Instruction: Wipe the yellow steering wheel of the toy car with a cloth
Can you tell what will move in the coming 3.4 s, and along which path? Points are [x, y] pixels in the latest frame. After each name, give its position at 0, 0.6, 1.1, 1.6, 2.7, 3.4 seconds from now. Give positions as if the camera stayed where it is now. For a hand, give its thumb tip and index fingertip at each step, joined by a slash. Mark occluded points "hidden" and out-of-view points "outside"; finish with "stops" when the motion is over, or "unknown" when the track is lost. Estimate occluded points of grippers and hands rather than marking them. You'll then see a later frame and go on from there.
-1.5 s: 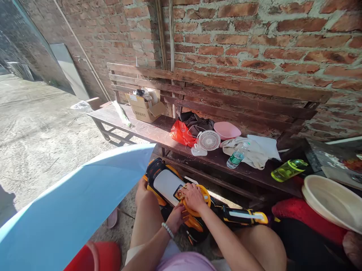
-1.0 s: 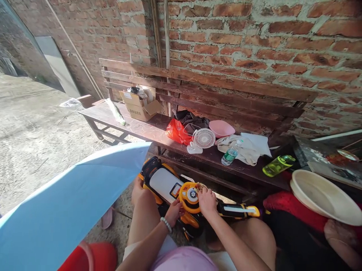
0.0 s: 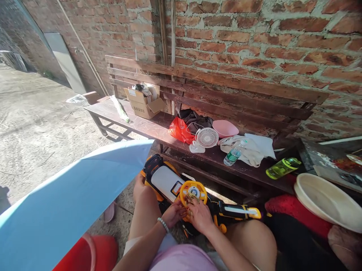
yellow patterned cloth: [190, 202] [202, 184] [197, 207] [185, 180] [187, 211] [184, 206]
left hand: [184, 208]/[185, 200] [189, 199]/[189, 201] stops
right hand: [194, 214]/[188, 207] [202, 193]/[202, 183] [196, 218]/[197, 203] [191, 191]/[183, 185] [189, 219]/[186, 205] [191, 217]/[185, 213]

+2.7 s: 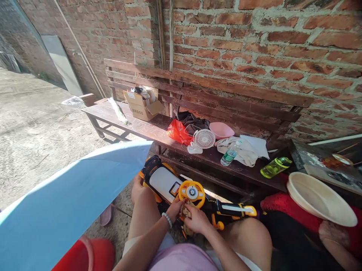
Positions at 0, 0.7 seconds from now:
right hand: [187, 219]/[184, 205] [189, 217]/[184, 213]

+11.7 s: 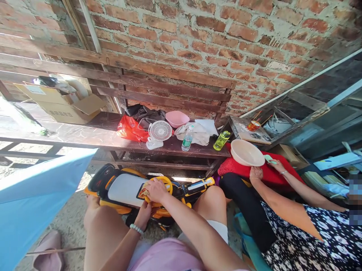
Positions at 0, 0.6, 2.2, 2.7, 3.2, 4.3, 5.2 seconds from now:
yellow patterned cloth: [145, 193] [164, 181] [163, 203] [152, 189] [164, 183] [153, 187] [166, 200]
right hand: [147, 193]/[147, 191] [166, 186]/[164, 182] [166, 210]/[162, 206] [156, 196]/[151, 191] [165, 186]/[166, 184] [158, 188]/[152, 187] [165, 211]/[164, 203]

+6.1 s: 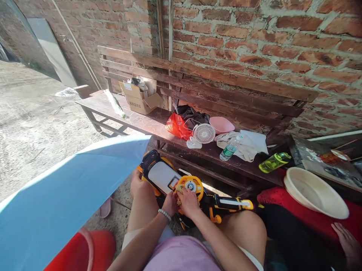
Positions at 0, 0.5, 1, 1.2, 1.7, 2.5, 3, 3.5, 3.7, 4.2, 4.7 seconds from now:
yellow patterned cloth: [180, 194] [193, 201] [195, 190] [191, 198] [198, 182] [193, 185] [193, 202] [184, 181] [195, 180] [194, 200] [183, 180]
left hand: [175, 190]/[182, 190] [181, 192]/[184, 194] [185, 192]/[185, 194] [185, 191]/[185, 193] [184, 190]/[185, 192] [184, 189]/[185, 193] [185, 188]/[185, 193] [183, 189]/[184, 192] stops
right hand: [181, 201]/[177, 194] [199, 213]/[192, 206] [193, 204]/[192, 193] [192, 208]/[189, 200] [199, 189]/[196, 183] [195, 188]/[195, 185] [196, 213]/[193, 206] [190, 183]/[186, 180] [197, 186]/[196, 182] [193, 211]/[194, 200] [185, 191]/[183, 179]

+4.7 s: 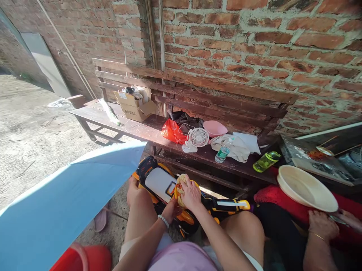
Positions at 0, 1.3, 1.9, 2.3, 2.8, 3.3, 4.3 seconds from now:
yellow patterned cloth: [180, 185] [194, 183] [196, 200] [190, 177] [195, 201] [200, 199] [194, 196]
left hand: [180, 197]/[181, 200] [184, 207]/[185, 191] stops
right hand: [182, 195]/[180, 184] [197, 196]/[193, 185] [193, 217]/[192, 204] [189, 190]/[186, 183] [192, 187]/[192, 182] [194, 212]/[194, 200] [192, 211]/[190, 204]

